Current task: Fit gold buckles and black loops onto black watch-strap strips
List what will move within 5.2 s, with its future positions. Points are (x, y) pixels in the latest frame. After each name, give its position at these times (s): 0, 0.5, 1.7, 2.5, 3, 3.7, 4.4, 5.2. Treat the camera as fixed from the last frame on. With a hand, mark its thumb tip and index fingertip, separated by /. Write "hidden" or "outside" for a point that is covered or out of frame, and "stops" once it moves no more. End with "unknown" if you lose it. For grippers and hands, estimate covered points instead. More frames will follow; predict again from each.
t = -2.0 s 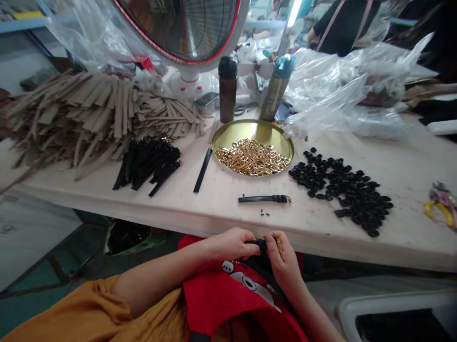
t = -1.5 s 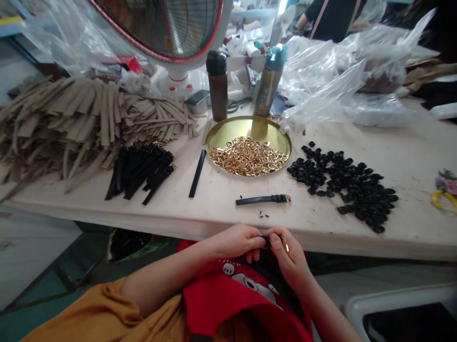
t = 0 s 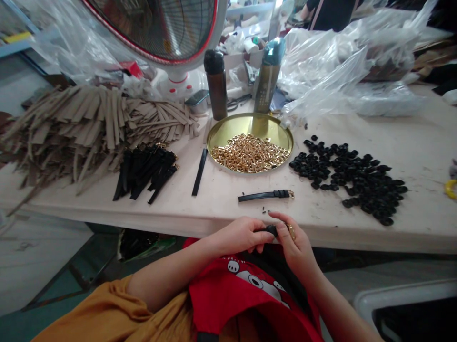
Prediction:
black strap with gold buckle: (271, 231) (264, 233) (250, 262) (257, 227) (255, 239) (260, 242) (260, 257) (256, 260)
left hand: (272, 238)/(268, 247) (269, 234)/(262, 249) (270, 238)/(274, 242) (257, 236)/(257, 240) (255, 245)/(251, 247) (259, 247)/(253, 250) (259, 262)/(254, 265) (257, 266)/(252, 265)
right hand: (278, 224)/(269, 216) (271, 228)/(260, 220) (276, 233)/(264, 218) (263, 231)/(260, 230) (260, 241)/(262, 247) (268, 246)/(267, 247) (271, 260)/(270, 265) (264, 264)/(257, 258)

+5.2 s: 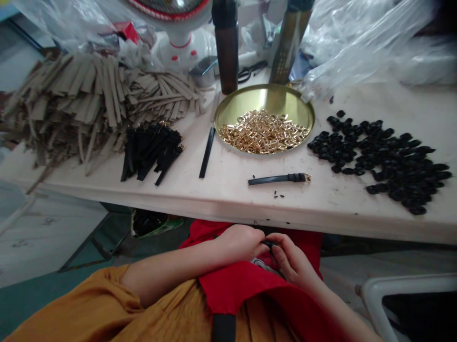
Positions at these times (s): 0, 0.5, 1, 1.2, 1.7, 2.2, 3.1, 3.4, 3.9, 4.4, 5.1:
black strap with gold buckle: (267, 243) (285, 179) (267, 180) stops
black strap strip: (207, 152) (207, 152) (199, 154) (211, 141) (260, 207) (258, 201) (266, 208) (271, 209) (279, 201) (277, 204) (267, 179)
small black loop: hidden hidden hidden hidden hidden hidden (335, 167) (306, 186) (292, 198) (286, 203) (275, 175)
left hand: (266, 248)/(260, 247) (279, 171)/(275, 173) (203, 145)/(200, 146) (209, 146)/(208, 144) (275, 198)/(282, 200) (274, 189)/(280, 190) (282, 194)/(292, 201) (280, 210)/(289, 212) (277, 204)/(278, 214) (272, 204)/(269, 214) (267, 181)/(272, 177)
right hand: (274, 247)/(266, 241) (301, 172)/(306, 161) (287, 178)/(288, 169) (291, 174)/(292, 166) (343, 160)/(338, 159) (320, 170)/(326, 175) (331, 170)/(335, 174) (312, 189)/(305, 181) (293, 200)/(289, 193) (286, 203)/(285, 198) (281, 176)/(276, 179)

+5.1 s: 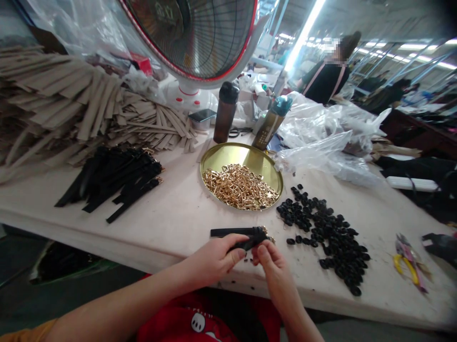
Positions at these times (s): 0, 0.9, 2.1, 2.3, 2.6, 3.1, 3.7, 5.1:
black strap strip: (244, 245) (247, 244) (247, 260) (250, 259) (253, 266) (251, 270) (252, 269) (253, 276)
gold buckle: hidden (270, 235) (245, 271) (248, 270) (247, 267) (244, 270) (243, 268) (244, 274)
left hand: (245, 251)/(249, 243) (246, 250)/(245, 256) (245, 269)/(240, 275) (247, 272)/(243, 279) (248, 276)/(243, 278) (247, 279)/(241, 286) (250, 276)/(241, 281) (254, 288)/(243, 288)
right hand: (257, 244)/(252, 244) (266, 237)/(265, 227) (256, 261)/(250, 265) (253, 261)/(248, 264) (251, 269)/(250, 267) (253, 273)/(247, 274) (248, 279)/(247, 264) (250, 284)/(252, 278)

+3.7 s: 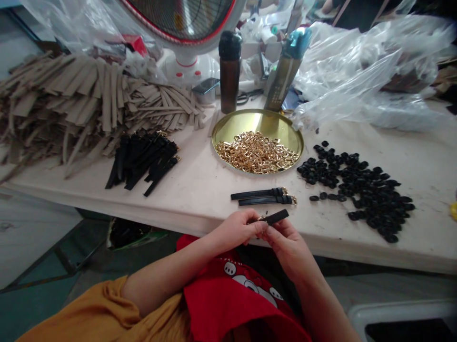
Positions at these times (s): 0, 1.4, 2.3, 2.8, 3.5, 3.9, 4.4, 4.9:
black strap strip: (270, 219) (271, 224) (271, 231) (273, 231) (281, 228) (277, 219) (283, 218) (274, 228)
gold buckle: (262, 219) (263, 223) (265, 231) (265, 231) (274, 228) (275, 218) hidden hidden
small black loop: (331, 197) (331, 197) (331, 197) (331, 197) (331, 197) (330, 195) (305, 212) (290, 229)
left hand: (268, 224)/(261, 230) (273, 231)/(263, 235) (269, 234)/(260, 246) (269, 235)/(261, 248) (277, 232)/(280, 225) (281, 221)/(278, 228) (289, 218)/(288, 226) (273, 230)/(271, 239)
right hand: (266, 227)/(265, 217) (269, 231)/(271, 226) (276, 230)/(273, 238) (271, 236)/(269, 231) (283, 234)/(273, 234) (332, 196)/(331, 198) (310, 210)/(301, 211) (295, 226)/(293, 224)

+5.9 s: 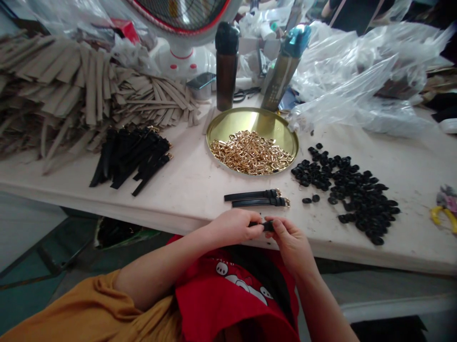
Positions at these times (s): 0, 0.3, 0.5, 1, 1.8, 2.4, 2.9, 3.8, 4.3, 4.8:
black strap strip: (260, 225) (261, 224) (265, 227) (253, 234) (259, 238) (260, 242) (257, 242) (257, 264) (257, 268) (255, 263)
gold buckle: (262, 221) (265, 223) (265, 228) (264, 236) (282, 235) (290, 243) (274, 240) (279, 265) (277, 268) (274, 264)
small black loop: (268, 226) (271, 223) (273, 227) (270, 241) hidden hidden hidden hidden hidden hidden
left hand: (264, 228)/(262, 236) (266, 229)/(269, 226) (262, 229)/(264, 221) (263, 236)/(257, 235) (271, 249)/(264, 247) (260, 250)/(261, 245) (261, 242)/(255, 240) (253, 263)/(252, 259) (253, 268)/(253, 264) (249, 261)/(253, 265)
right hand: (273, 220)/(266, 219) (276, 220)/(275, 221) (271, 227)/(267, 227) (270, 232)/(261, 239) (269, 233)/(274, 231) (274, 234)/(273, 240) (260, 233)/(261, 236) (262, 259)/(264, 264) (260, 263)/(263, 267) (260, 257)/(260, 263)

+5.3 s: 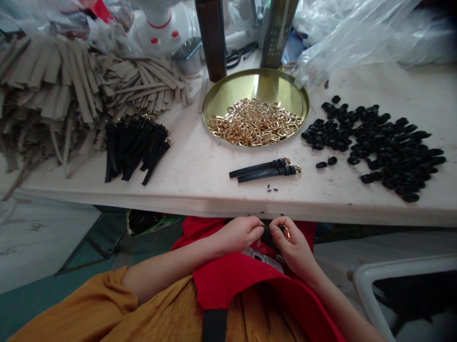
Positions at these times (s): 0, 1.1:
left hand: (262, 230)/(264, 237) (254, 236)/(260, 235)
right hand: (272, 226)/(272, 230) (263, 229)/(265, 227)

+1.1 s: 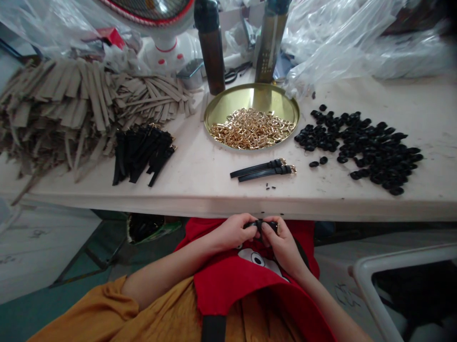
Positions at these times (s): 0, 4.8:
black strap strip: (262, 226) (278, 223)
left hand: (256, 230)/(261, 230) (282, 231)/(271, 242)
right hand: (264, 223)/(266, 222) (289, 221)/(285, 224)

